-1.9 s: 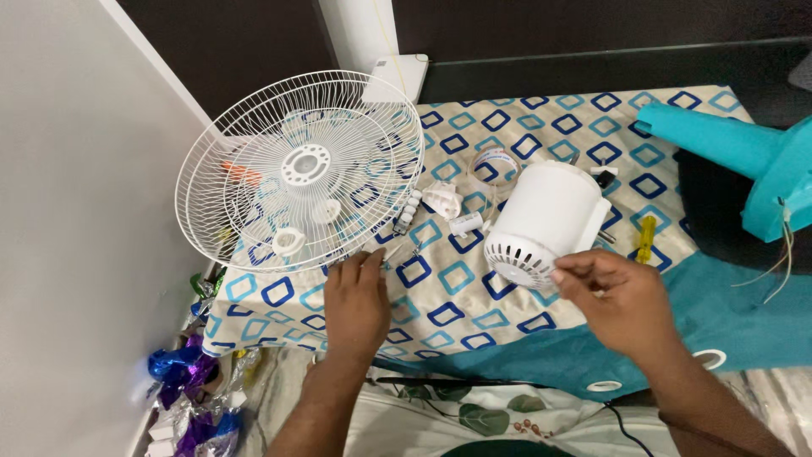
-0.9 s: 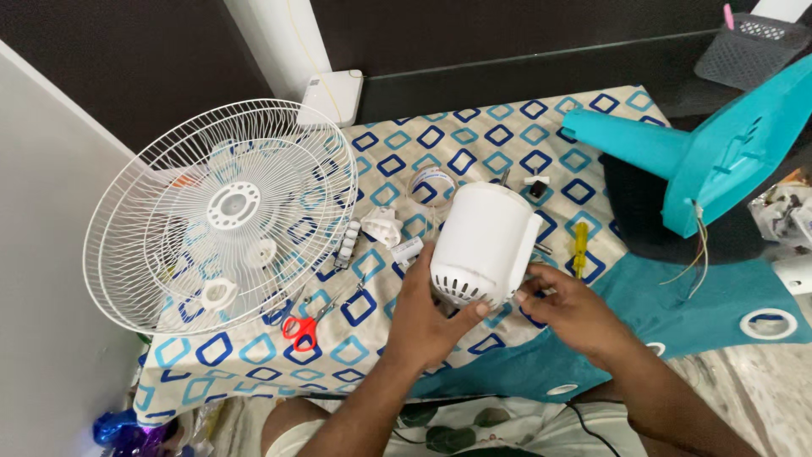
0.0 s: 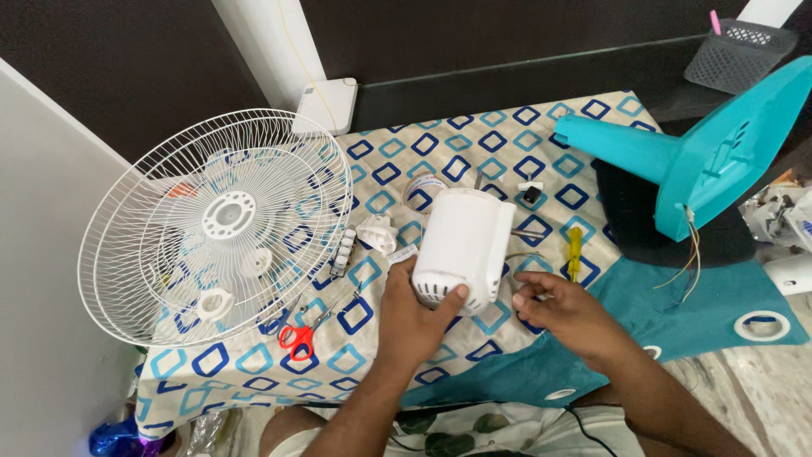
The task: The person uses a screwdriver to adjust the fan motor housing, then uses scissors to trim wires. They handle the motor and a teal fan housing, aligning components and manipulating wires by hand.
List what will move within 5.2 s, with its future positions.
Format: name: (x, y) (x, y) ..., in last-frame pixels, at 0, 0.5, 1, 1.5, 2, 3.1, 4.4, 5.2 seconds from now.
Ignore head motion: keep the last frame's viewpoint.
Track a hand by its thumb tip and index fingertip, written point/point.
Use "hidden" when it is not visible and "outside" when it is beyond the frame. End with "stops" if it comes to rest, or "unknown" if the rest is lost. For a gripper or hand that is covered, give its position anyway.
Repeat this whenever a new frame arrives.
white fan motor housing: (462, 249) (451, 245) (449, 244) (447, 243) (445, 245) (457, 247) (461, 245) (455, 249)
teal fan base: (685, 160) (685, 160) (693, 157) (690, 158) (699, 147) (706, 205) stops
left hand: (464, 288)/(423, 259) (443, 274)/(411, 249) (439, 276)/(417, 244) (436, 276)/(416, 246) (437, 276)/(420, 247) (440, 277)/(420, 247) (457, 305)/(420, 245) (470, 322)/(427, 260)
right hand: (517, 299)/(515, 281) (533, 299)/(526, 283) (648, 223)/(704, 199) (644, 220)/(703, 197) (690, 187)/(707, 182) (746, 263)/(802, 267) (515, 286)/(535, 233) (511, 277)/(516, 234)

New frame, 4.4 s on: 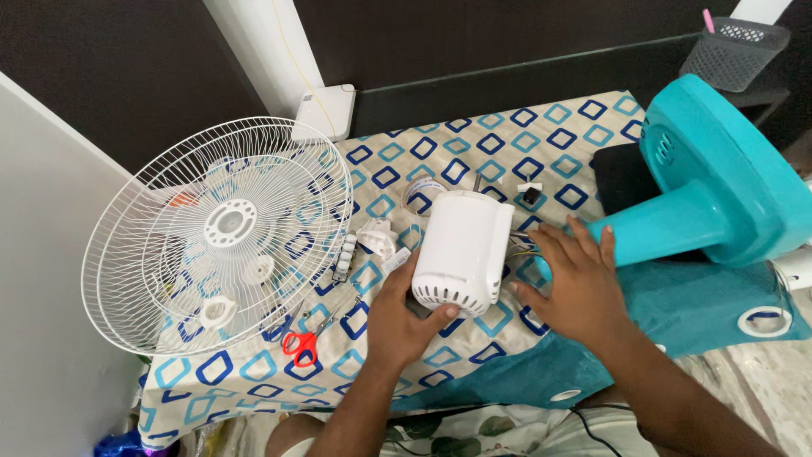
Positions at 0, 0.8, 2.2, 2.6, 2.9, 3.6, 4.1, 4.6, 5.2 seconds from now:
white fan motor housing: (462, 251) (452, 255) (485, 260) (485, 260) (485, 260) (467, 248) (428, 254) (409, 239) (413, 244)
white plastic neck bracket: (376, 237) (376, 237) hidden (394, 208) (506, 247) (580, 258) (542, 227) (526, 220) (542, 225)
left hand: (460, 309)/(421, 249) (473, 326)/(428, 265) (389, 246)/(391, 235) (393, 238)/(397, 210) (487, 275)/(493, 244) (492, 298)/(482, 228) (440, 275)/(424, 214) (455, 268)/(460, 221) (463, 285)/(469, 249)
right hand: (517, 288)/(535, 235) (513, 279)/(516, 236) (552, 296)/(550, 238) (552, 297)/(551, 239) (578, 259)/(554, 234) (594, 246)/(577, 247) (554, 237)/(546, 230) (531, 229)/(527, 223) (556, 236)/(540, 236)

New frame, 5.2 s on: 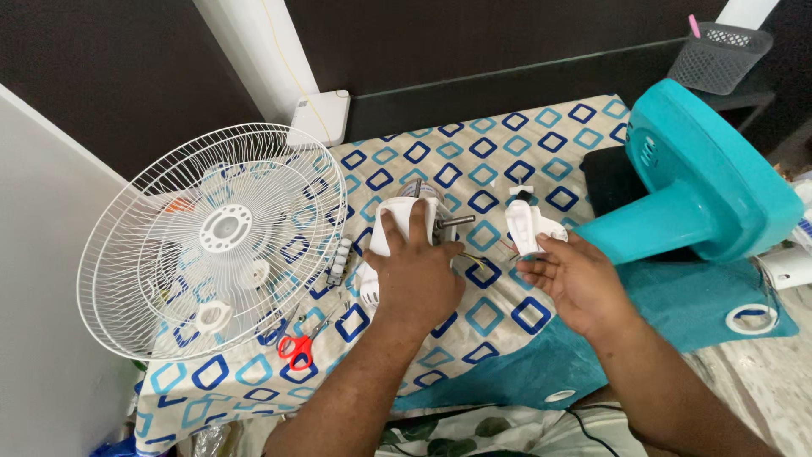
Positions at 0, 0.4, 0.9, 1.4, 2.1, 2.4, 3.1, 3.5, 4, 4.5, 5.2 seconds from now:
white plastic neck bracket: (533, 227) (516, 229) (508, 230) (509, 229) (481, 235) (477, 234) (477, 234) (468, 237) stops
left hand: (455, 287)/(461, 251) (455, 286)/(459, 257) (458, 288)/(462, 257) (456, 282)/(463, 261) (455, 288)/(461, 261) (451, 286)/(453, 261) (453, 269)/(452, 257) (449, 273)/(450, 260) (447, 276)/(443, 256) (447, 283)/(452, 256) (452, 285)/(449, 277)
right hand: (547, 238)/(532, 238) (528, 235)/(524, 228) (506, 243)/(519, 218) (505, 235)/(512, 223) (473, 246)/(473, 221) (468, 243)/(470, 215) (480, 250)/(485, 208) (472, 259)/(476, 228) (478, 260)/(477, 228) (488, 259)/(486, 224) (481, 239)/(483, 226)

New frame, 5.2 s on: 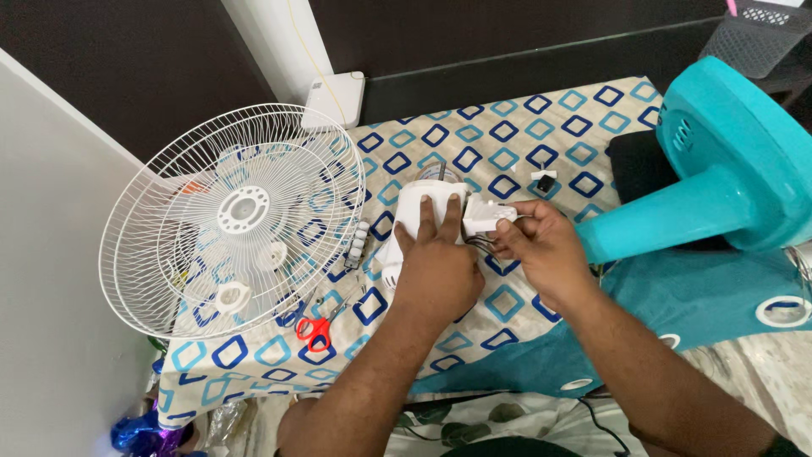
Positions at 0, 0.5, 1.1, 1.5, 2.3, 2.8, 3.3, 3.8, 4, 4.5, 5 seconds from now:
white plastic neck bracket: (487, 217) (487, 221) (492, 224) (494, 225) (493, 223) (493, 220) (485, 221) (585, 182) (566, 199) stops
left hand: (470, 271)/(468, 263) (476, 252)/(466, 210) (478, 252)/(479, 221) (475, 254)/(481, 225) (475, 254)/(481, 221) (474, 250)/(479, 214) (468, 257)/(464, 199) (473, 253)/(470, 231) (477, 256)/(476, 235) stops
right hand: (501, 225)/(503, 213) (492, 245)/(500, 212) (490, 257)/(484, 247) (494, 266)/(488, 265) (589, 255)/(590, 252) (594, 269)/(606, 262) (495, 232)/(500, 214) (599, 193)/(611, 176) (579, 200)/(588, 181) (571, 260)/(571, 205) (544, 248)/(544, 244)

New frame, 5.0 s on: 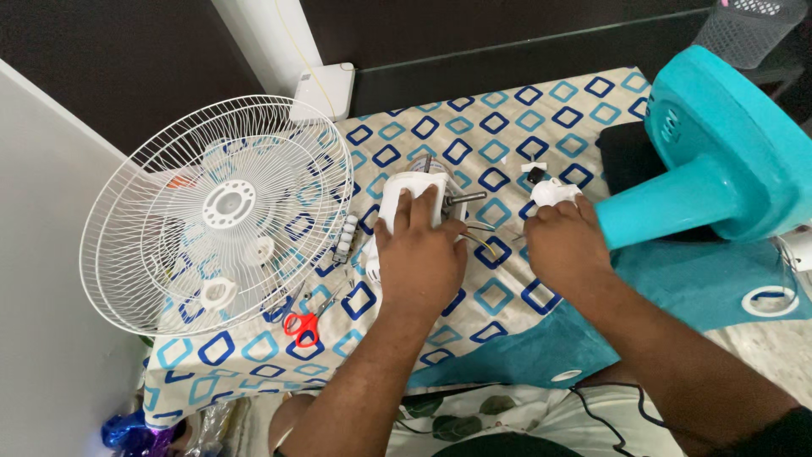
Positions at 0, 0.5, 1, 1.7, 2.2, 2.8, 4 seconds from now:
left hand: (460, 247)/(459, 231) (461, 248)/(460, 230) (465, 247)/(463, 234) (474, 242)/(473, 234) (470, 256)/(471, 253) (477, 238)/(476, 231) (482, 243)/(481, 237)
right hand: (532, 240)/(532, 236) (514, 262)/(512, 246) (513, 269)/(507, 259) (512, 254)/(520, 239) (520, 251)/(526, 247) (519, 251)/(520, 243) (493, 248)/(498, 243)

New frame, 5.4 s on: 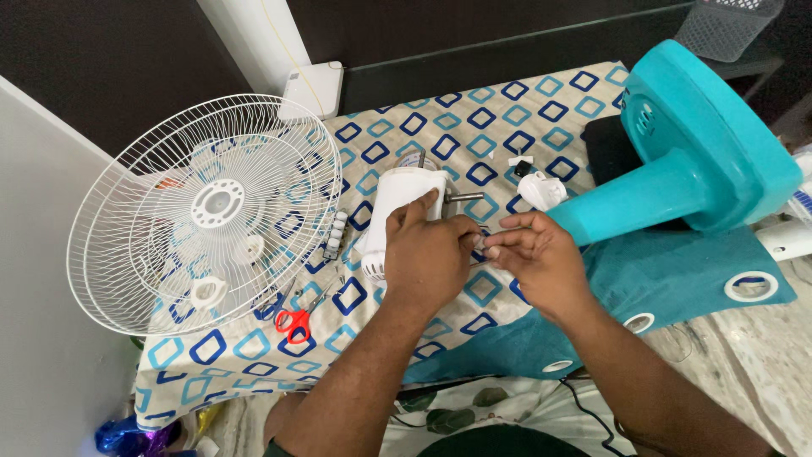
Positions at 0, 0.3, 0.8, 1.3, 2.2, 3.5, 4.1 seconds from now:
right hand: (495, 250)/(500, 227) (490, 247)/(491, 231) (490, 236)/(486, 232) (493, 232)/(485, 233) (494, 239)/(494, 239) (491, 251)/(484, 232) (494, 244)/(489, 243)

